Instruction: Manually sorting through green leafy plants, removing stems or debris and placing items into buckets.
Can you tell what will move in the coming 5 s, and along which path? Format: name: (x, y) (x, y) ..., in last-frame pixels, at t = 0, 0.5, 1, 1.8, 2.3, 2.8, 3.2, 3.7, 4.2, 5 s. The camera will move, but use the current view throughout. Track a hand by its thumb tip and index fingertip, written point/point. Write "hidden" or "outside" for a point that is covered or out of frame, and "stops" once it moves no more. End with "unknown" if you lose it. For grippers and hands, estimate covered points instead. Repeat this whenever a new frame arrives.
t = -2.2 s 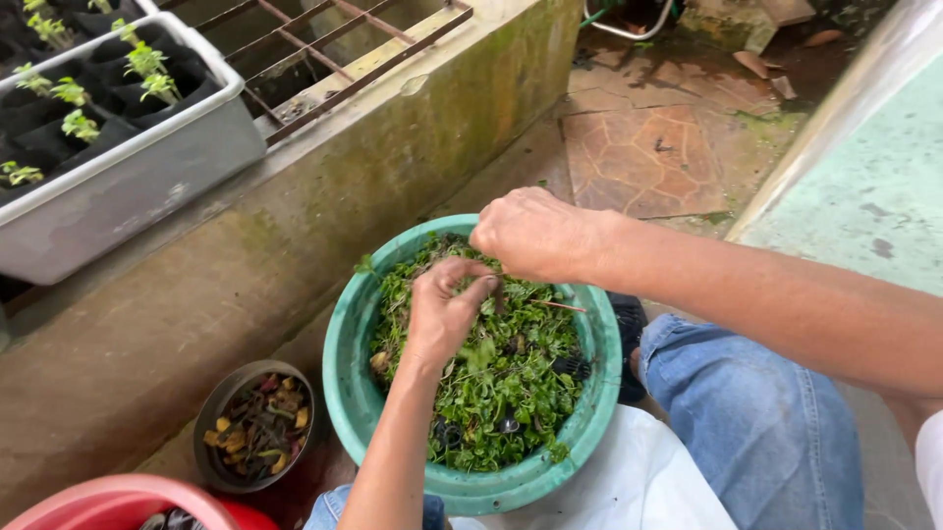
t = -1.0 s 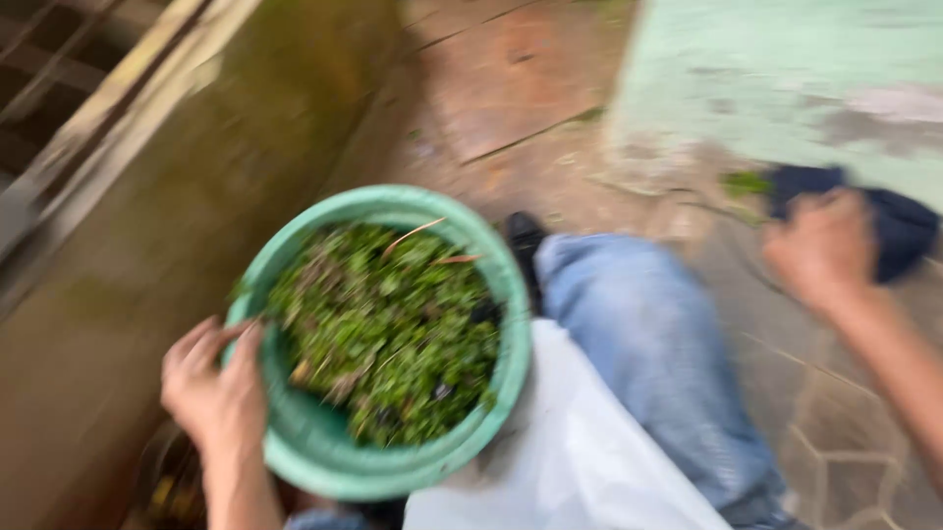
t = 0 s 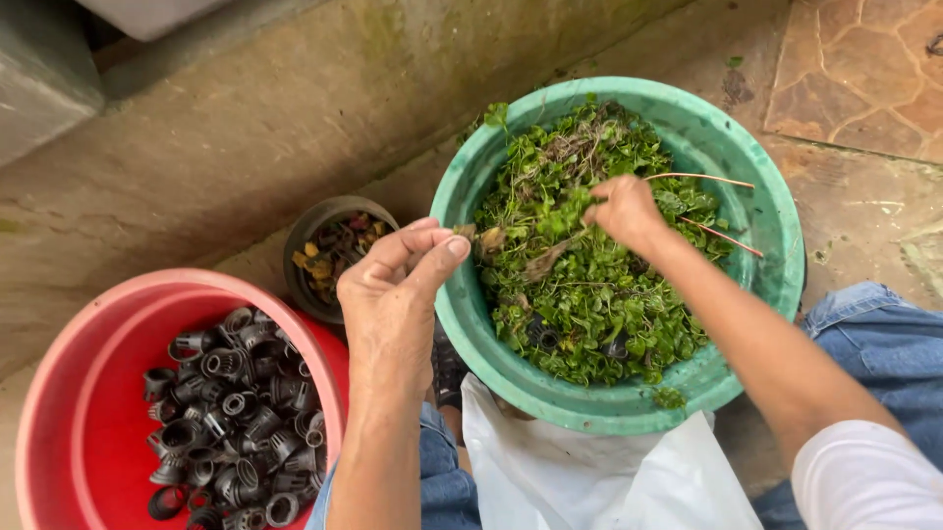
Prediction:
brown wick strip: (466, 233) (464, 231) (476, 230) (493, 215) (487, 202) (488, 208) (488, 205) (497, 204) (491, 199) (431, 184)
leafy sprig with long reddish stem: (685, 175) (685, 175) (685, 175) (685, 175) (696, 177) (576, 151) (557, 122) stops
left hand: (461, 250)/(449, 238) (460, 245)/(453, 234) (470, 246)/(461, 234) (488, 227)/(483, 217) (482, 214)/(479, 204) (480, 223)/(473, 211) (482, 220)/(475, 209) (489, 215)/(485, 206) (485, 207)/(485, 201) (427, 191)/(426, 184)
right hand: (585, 219)/(590, 200) (609, 154)/(599, 125) (508, 208)/(540, 162) (585, 235)/(588, 209) (625, 216)/(625, 202) (494, 215)/(503, 201) (539, 252)/(532, 221) (542, 224)/(531, 199) (525, 304)/(540, 247) (548, 204)/(549, 168)

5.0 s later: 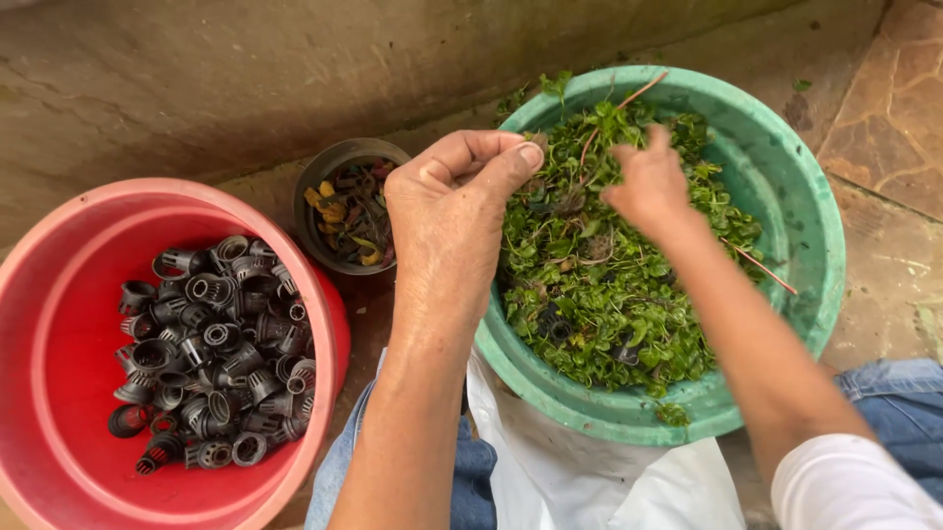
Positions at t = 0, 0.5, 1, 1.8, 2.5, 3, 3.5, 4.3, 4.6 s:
brown wick strip: (536, 143) (512, 130) hidden hidden hidden hidden hidden (571, 264) (522, 237)
dark gray wick strip: hidden hidden hidden (608, 173) (624, 187) (615, 193) (623, 207) hidden hidden
left hand: (530, 150)/(528, 142) (508, 137)/(500, 110) (515, 156)/(526, 137) (531, 164)/(543, 154) (616, 157)/(611, 177) (591, 152)/(590, 154) (592, 145)/(588, 149) (553, 252)/(573, 243) (483, 239)/(502, 225)
right hand: (601, 194)/(611, 156) (575, 172)/(580, 170) (590, 199)/(588, 196) (610, 161)/(604, 165) (632, 200)/(625, 198) (642, 220)/(634, 216) (659, 245)/(657, 239) (586, 273)/(566, 209) (570, 258)/(554, 232)

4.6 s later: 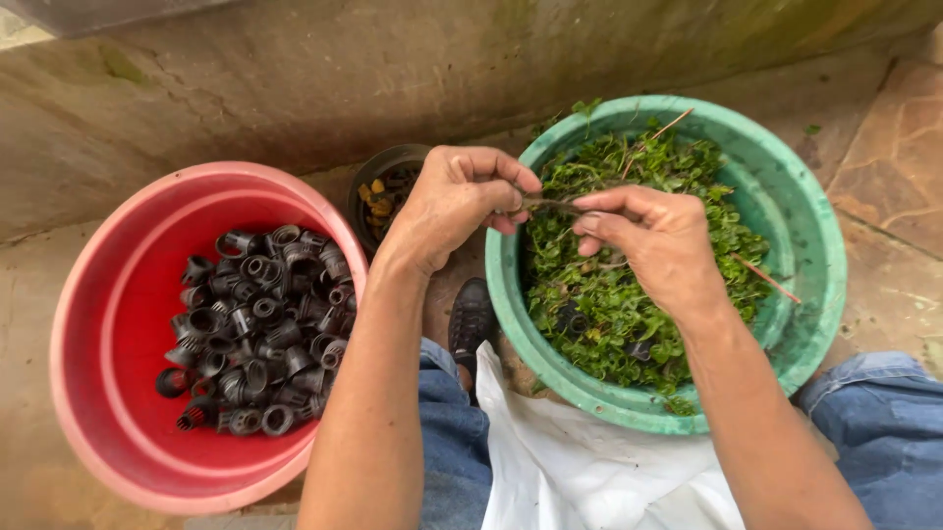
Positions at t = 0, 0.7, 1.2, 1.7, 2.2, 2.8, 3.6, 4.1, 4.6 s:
brown wick strip: (551, 205) (719, 198) (717, 211) (689, 201) hidden hidden hidden hidden hidden
bunch of leafy greens with roots: hidden hidden hidden hidden hidden (701, 307) (718, 308) (697, 307) (742, 308)
black plastic net pot: (732, 355) (732, 355) (732, 355) (732, 355) (732, 355) (732, 355) (705, 369) (670, 343) (617, 327)
left hand: (520, 201)/(536, 192) (706, 210)/(706, 215) (711, 173)/(733, 170) (670, 176)/(675, 176) (407, 162)/(389, 168) (543, 215)/(548, 206) (640, 286)/(636, 281) (696, 371)/(669, 345) (628, 344)/(611, 319)
right hand: (589, 225)/(577, 204) (748, 200)/(752, 189) (866, 201)/(877, 165) (699, 250)/(698, 231) (715, 252)/(720, 250) (604, 354)/(609, 296) (737, 279)/(718, 266) (728, 282)/(708, 274) (769, 287)/(744, 274)

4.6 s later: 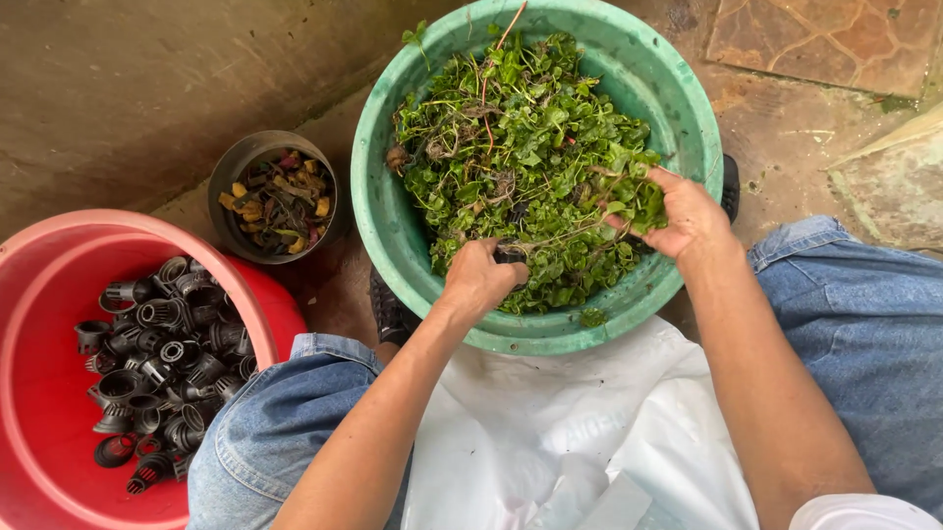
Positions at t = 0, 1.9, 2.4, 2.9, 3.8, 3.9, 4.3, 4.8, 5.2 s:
bunch of leafy greens with roots: (628, 194) outside outside outside hidden hidden hidden hidden hidden
black plastic net pot: (510, 256) (535, 269) stops
gray wick strip tangled with roots: hidden hidden (491, 123) (420, 141) (569, 140) (569, 140) (564, 144) (553, 128) (547, 132)
left hand: (520, 272)/(503, 250) (510, 163)/(481, 111) (467, 105)/(487, 108) (408, 129)/(421, 118) (563, 124)/(581, 91) (561, 119)/(580, 85) (556, 119)/(566, 107) (534, 103)/(544, 74) (534, 101)/(542, 83)
right hand: (647, 164)/(622, 159) outside outside outside (585, 185)/(588, 151) (588, 185)/(585, 149) (595, 179)/(590, 167) (578, 164)/(577, 122) (591, 151)/(585, 140)

